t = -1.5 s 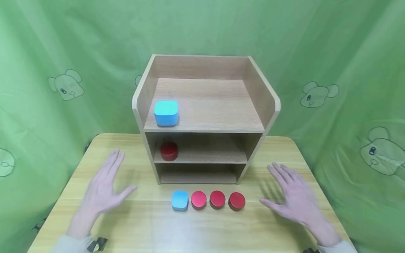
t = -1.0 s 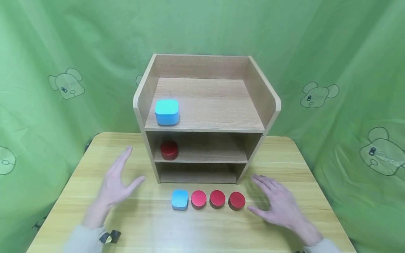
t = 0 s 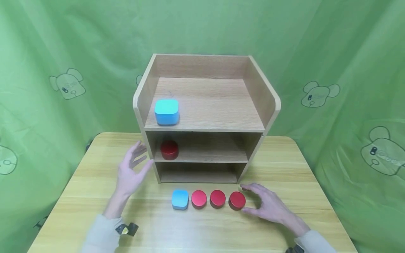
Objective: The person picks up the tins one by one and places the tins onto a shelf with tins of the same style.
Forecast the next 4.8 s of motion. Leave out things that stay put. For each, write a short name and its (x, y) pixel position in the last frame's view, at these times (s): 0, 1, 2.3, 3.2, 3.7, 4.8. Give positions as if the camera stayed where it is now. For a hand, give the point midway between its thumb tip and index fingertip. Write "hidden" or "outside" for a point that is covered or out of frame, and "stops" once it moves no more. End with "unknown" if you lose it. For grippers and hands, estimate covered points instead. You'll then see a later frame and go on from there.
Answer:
round red tin: (237, 200) (237, 200) (236, 202) (222, 193) (216, 185) (197, 168)
right hand: (251, 197) (246, 199) (246, 200) (231, 192) (225, 184) (207, 167)

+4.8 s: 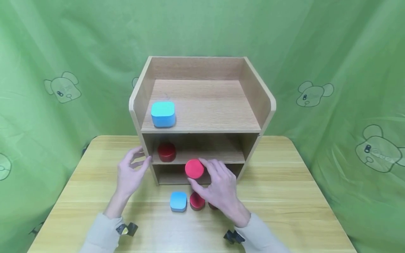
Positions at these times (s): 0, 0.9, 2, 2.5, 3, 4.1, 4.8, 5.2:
round red tin: (194, 169) (188, 158) (187, 153) stops
right hand: (205, 168) (198, 157) (198, 152) (199, 154) (213, 161) (221, 189) (226, 198) (226, 199)

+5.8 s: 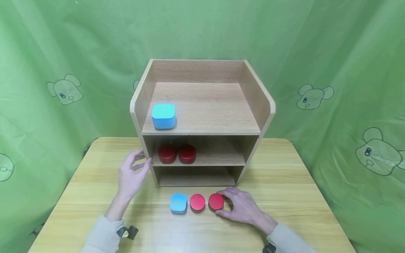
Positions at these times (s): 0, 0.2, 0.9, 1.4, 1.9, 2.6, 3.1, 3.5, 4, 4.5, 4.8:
round red tin: (216, 202) (216, 202) (216, 201) (215, 197) (215, 195) (215, 189) (214, 184) (212, 178) (209, 170) (208, 163) (207, 159)
right hand: (226, 201) (226, 202) (226, 201) (226, 197) (225, 195) (224, 188) (223, 183) (222, 177) (220, 169) (219, 163) (218, 159)

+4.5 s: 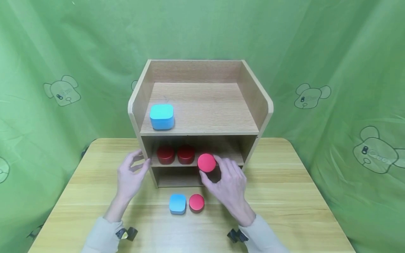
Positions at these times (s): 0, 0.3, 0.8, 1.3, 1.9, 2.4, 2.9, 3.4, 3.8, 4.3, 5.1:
round red tin: (206, 163) (206, 159) (206, 157) stops
right hand: (217, 163) (217, 159) (217, 157) (217, 155) (216, 154) (220, 157) (226, 164) (224, 174) (219, 183) (214, 193) (210, 200)

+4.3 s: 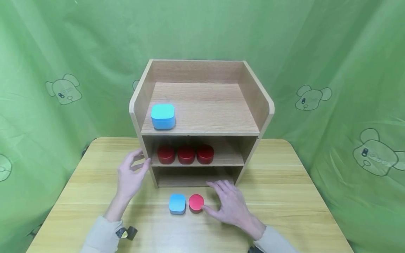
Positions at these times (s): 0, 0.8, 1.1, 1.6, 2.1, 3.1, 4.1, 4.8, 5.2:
round red tin: (196, 203) (196, 203) (196, 203) (196, 203) (196, 203) (204, 205) (216, 191) (224, 179) (226, 172)
right hand: (214, 193) (209, 200) (208, 202) (206, 202) (206, 203) (212, 204) (225, 191) (233, 179) (236, 171)

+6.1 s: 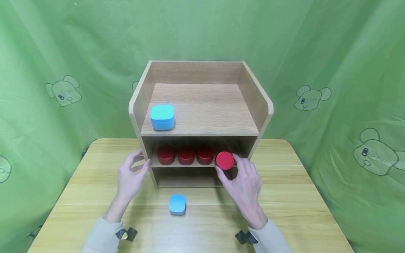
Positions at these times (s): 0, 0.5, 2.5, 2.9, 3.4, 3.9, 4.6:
right hand: (234, 160) (234, 158) (231, 174) (216, 184) (202, 196) (195, 201) (190, 203)

